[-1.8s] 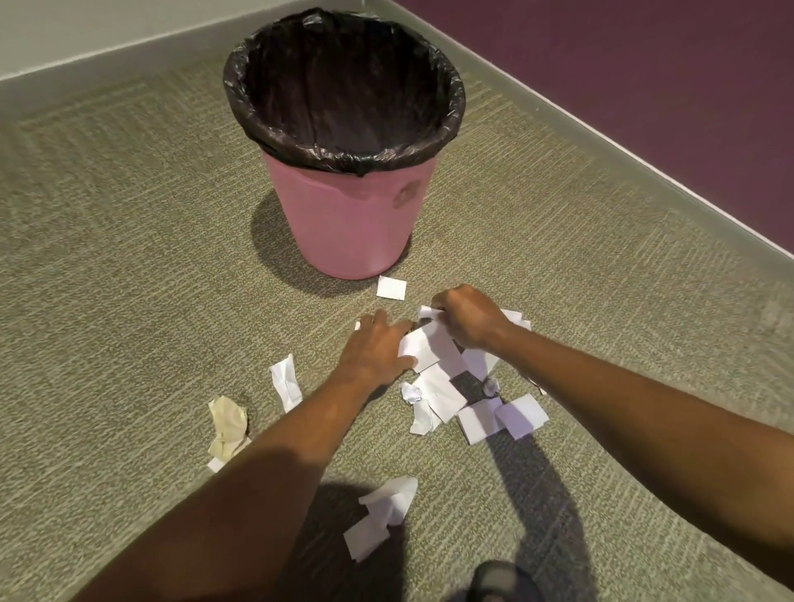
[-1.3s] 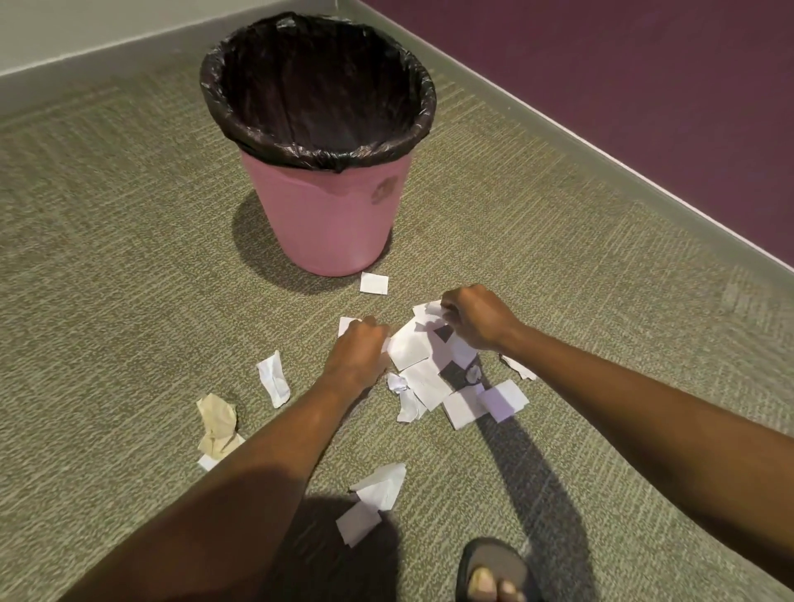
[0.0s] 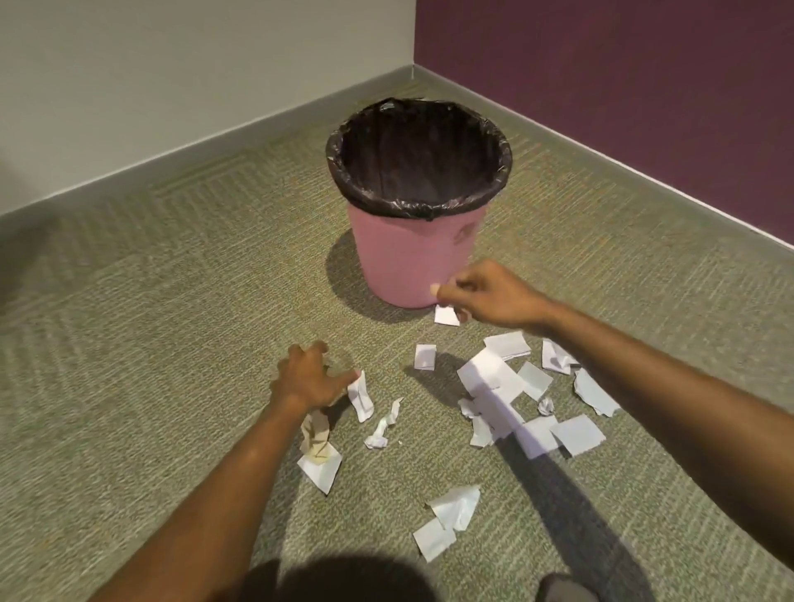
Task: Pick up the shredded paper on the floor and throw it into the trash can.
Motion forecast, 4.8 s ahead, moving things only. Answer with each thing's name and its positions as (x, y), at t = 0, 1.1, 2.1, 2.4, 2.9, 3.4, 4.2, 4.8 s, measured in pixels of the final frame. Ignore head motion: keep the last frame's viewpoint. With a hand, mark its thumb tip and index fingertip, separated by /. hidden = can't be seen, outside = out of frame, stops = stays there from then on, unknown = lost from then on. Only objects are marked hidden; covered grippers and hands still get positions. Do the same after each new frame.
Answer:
tan and white paper scraps: (318, 443) (340, 419) (380, 419) (380, 289) (408, 132) hidden hidden hidden
small paper square and twisted strip: (424, 357) (374, 421) (409, 399) (421, 190) (438, 132) hidden hidden hidden
bunch of white paper sheets: (489, 375) (489, 375) (489, 375) (489, 375) (489, 375) (489, 375) (505, 394) (493, 406)
left hand: (355, 372)/(322, 348) (334, 427)/(341, 407) (379, 420)/(379, 396) (403, 284)/(395, 266) (435, 115)/(399, 121) (382, 217)/(373, 215) (491, 431)/(511, 375) (486, 391)/(492, 381)
right hand: (437, 292)/(454, 312) (388, 456)/(373, 432) (425, 383)/(425, 386) (434, 201)/(437, 198) (449, 131)/(447, 125) (497, 203)/(489, 209) (554, 460)/(528, 390) (543, 428)/(534, 415)

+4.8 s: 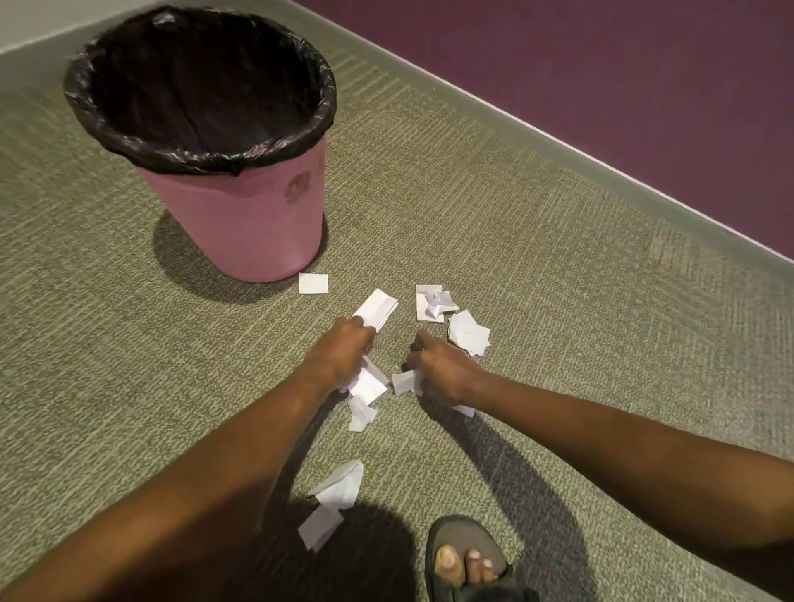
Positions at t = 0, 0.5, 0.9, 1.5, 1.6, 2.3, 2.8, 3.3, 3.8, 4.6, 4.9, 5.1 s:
bunch of white paper sheets: (370, 372) (368, 370) (361, 372) (289, 260) (255, 171) (162, 65) hidden hidden hidden hidden hidden hidden
bunch of white paper squares: (407, 382) (405, 372) (404, 361) (383, 204) (349, 138) (225, 21) hidden hidden hidden hidden hidden hidden
creased white paper scraps: (434, 303) (434, 303) (434, 303) (434, 303) (434, 303) (434, 303) (434, 303) (434, 303) (423, 297) (412, 332) stops
left hand: (363, 357)/(367, 346) (360, 361)/(370, 341) (350, 355)/(359, 341) (286, 241)/(283, 228) (250, 165)/(249, 149) (155, 29)/(111, 13) (204, 208)/(199, 213) (366, 319)/(352, 291) (387, 310)/(344, 280) (359, 312)/(363, 308) (359, 314)/(359, 301) (356, 317)/(355, 311)
right hand: (422, 382)/(413, 371) (425, 366)/(422, 371) (422, 356)/(422, 355) (385, 228)/(395, 219) (353, 181)/(366, 171) (221, 56)/(248, 55) (341, 170)/(332, 175) (438, 300)/(456, 276) (407, 317)/(427, 285) (418, 327)/(411, 318) stops

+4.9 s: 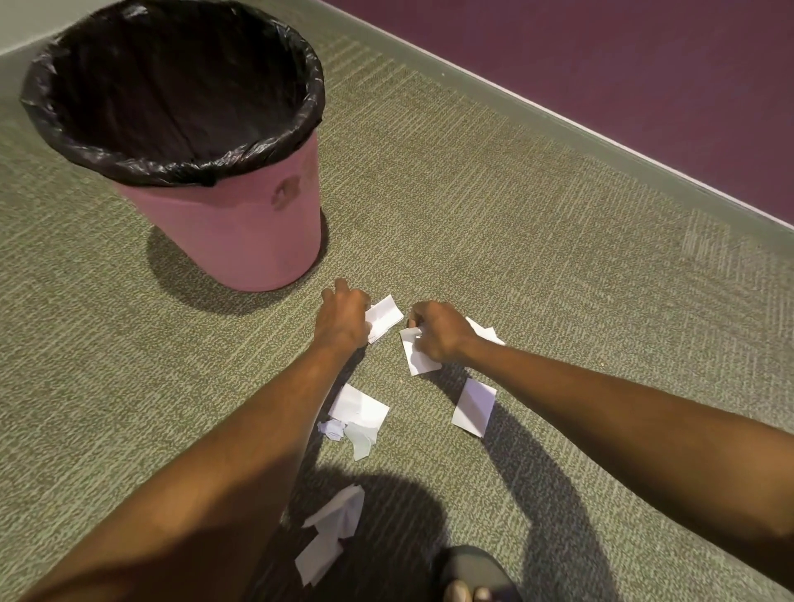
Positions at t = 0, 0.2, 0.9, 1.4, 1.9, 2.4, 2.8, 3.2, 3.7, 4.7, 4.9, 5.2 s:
folded white paper slips: (383, 318) (377, 315) (222, 125) hidden hidden hidden hidden hidden hidden hidden hidden hidden
creased white paper scraps: (418, 350) (419, 351) (256, 49) hidden hidden hidden hidden hidden hidden hidden hidden hidden
white paper sheet with torn scrap: (359, 416) (359, 416) (359, 416) (359, 416) (359, 416) (370, 418) (378, 434) (372, 432) (332, 305) hidden hidden hidden
jagged and square white papers: (485, 333) (485, 333) (485, 333) (485, 333) (485, 333) (469, 356) (461, 386) (450, 395) (374, 217) hidden hidden hidden
left hand: (361, 323)/(361, 309) (357, 326)/(356, 321) (235, 163)/(228, 154) (77, 78)/(53, 86) (375, 390)/(371, 374) (362, 456)/(383, 393) (357, 427)/(374, 414) (357, 429)/(364, 431) (319, 311)/(318, 305) (112, 180)/(119, 177) (190, 354)/(187, 351) (301, 525)/(280, 488)
right hand: (426, 339)/(417, 334) (427, 339)/(417, 332) (291, 59)/(315, 50) (168, 15)/(187, 39) (424, 306)/(426, 296) (468, 414)/(463, 337) (474, 414)/(462, 371) (457, 397)/(450, 386) (374, 222)/(380, 202) (219, 229)/(208, 225) (251, 343)/(237, 338) (330, 482)/(289, 439)

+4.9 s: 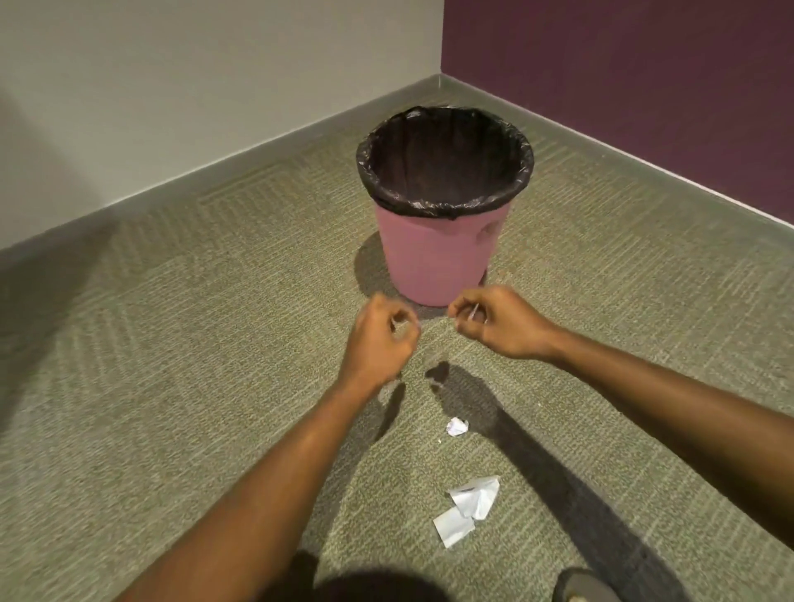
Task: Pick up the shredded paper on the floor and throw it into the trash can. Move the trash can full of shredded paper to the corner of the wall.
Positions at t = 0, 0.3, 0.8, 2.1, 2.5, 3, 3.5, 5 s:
pink trash can with black liner: (443, 206) (443, 206) (443, 206) (443, 206) (443, 206) (443, 206) (443, 199) outside
small white paper rectangle: (453, 526) (453, 526) (460, 519) (392, 207) (411, 144) hidden hidden hidden
crumpled triangular white paper: (476, 496) (476, 496) (475, 492) (482, 158) (465, 129) hidden hidden hidden
left hand: (416, 324)/(413, 322) (459, 479)/(442, 448) (459, 522)/(477, 469) (390, 201)/(384, 177) (402, 143)/(396, 104) (401, 122)/(399, 134) (357, 159)/(368, 170) outside
right hand: (457, 326)/(449, 320) (478, 460)/(446, 418) (488, 500)/(449, 450) (487, 184)/(487, 175) (480, 160)/(482, 147) (495, 153)/(489, 150) (528, 148)/(531, 171) outside

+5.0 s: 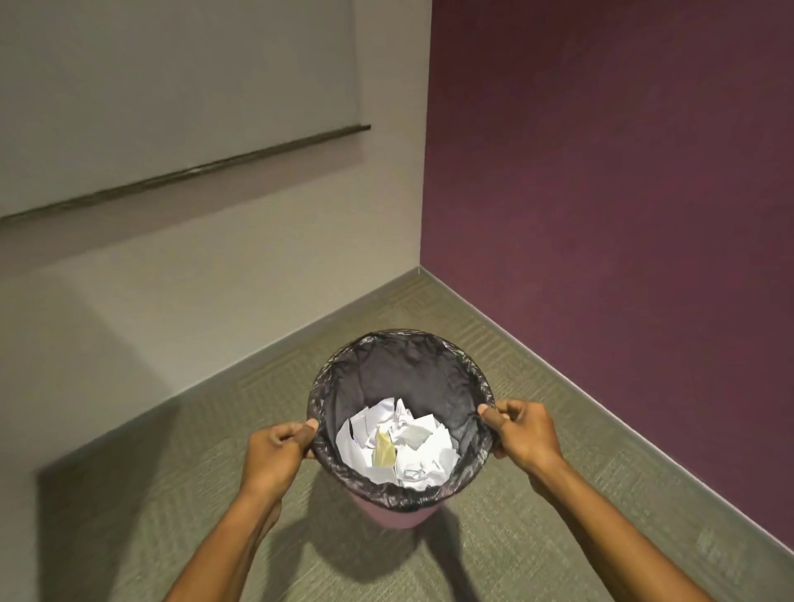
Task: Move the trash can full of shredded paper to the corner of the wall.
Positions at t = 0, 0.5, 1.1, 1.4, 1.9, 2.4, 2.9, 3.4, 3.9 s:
pink trash can with black liner: (399, 426) (423, 329) (442, 274) (416, 216) (406, 141) (428, 141) (432, 175) (420, 235) (417, 274)
left hand: (317, 422)/(321, 441) (280, 297)/(290, 316) (288, 242)/(299, 269) (295, 197)/(298, 220) (312, 122)/(313, 138) (357, 125)/(359, 132) (378, 163)/(381, 167) (380, 231)/(380, 235) (387, 274)/(386, 274)
right hand: (481, 406)/(492, 431) (553, 297)/(569, 332) (575, 219)/(588, 256) (528, 170)/(546, 206) (497, 115)/(500, 137) (495, 124)/(501, 143) (482, 160)/(489, 168) (458, 227)/(460, 230) (451, 271)/(456, 277)

